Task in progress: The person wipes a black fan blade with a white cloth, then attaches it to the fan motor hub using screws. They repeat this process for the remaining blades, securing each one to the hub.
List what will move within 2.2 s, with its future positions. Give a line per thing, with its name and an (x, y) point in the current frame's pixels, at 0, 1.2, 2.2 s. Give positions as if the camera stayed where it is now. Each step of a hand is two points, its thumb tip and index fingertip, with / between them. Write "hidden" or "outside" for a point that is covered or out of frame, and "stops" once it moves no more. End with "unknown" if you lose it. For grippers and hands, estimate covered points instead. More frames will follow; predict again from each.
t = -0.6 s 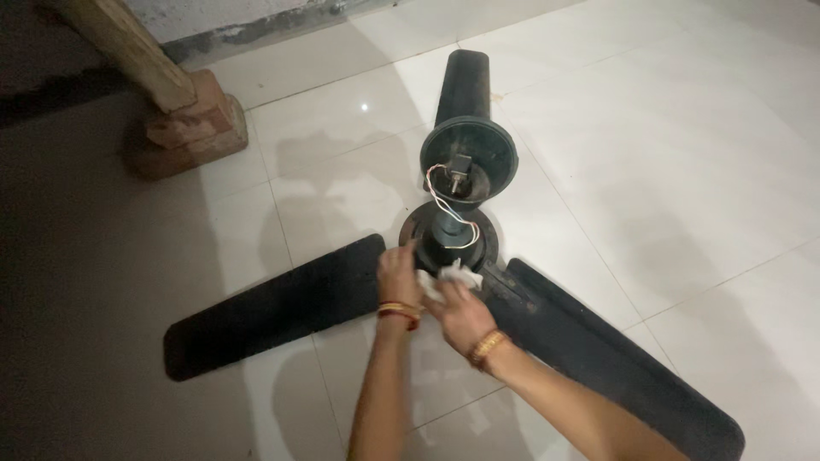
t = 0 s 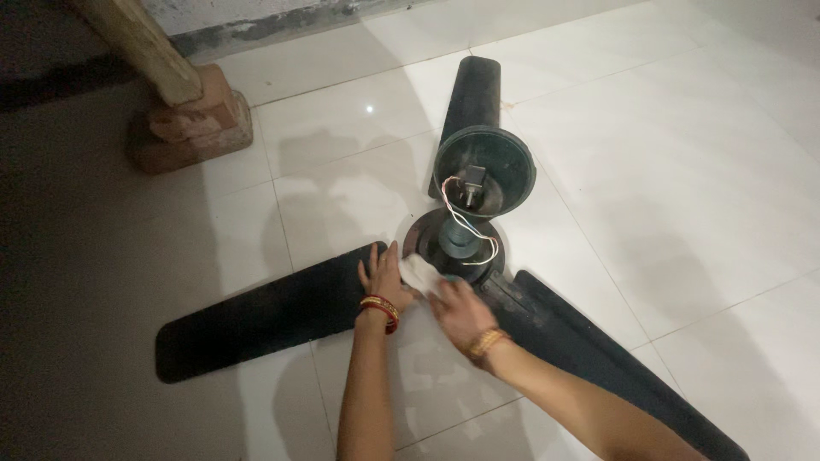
white cloth: (419, 274) hidden (438, 305)
left hand: (421, 291)/(392, 243) (433, 300)/(399, 251) (438, 307)/(425, 287)
right hand: (449, 313)/(434, 292) (485, 239)/(477, 224) (469, 286)/(471, 270)

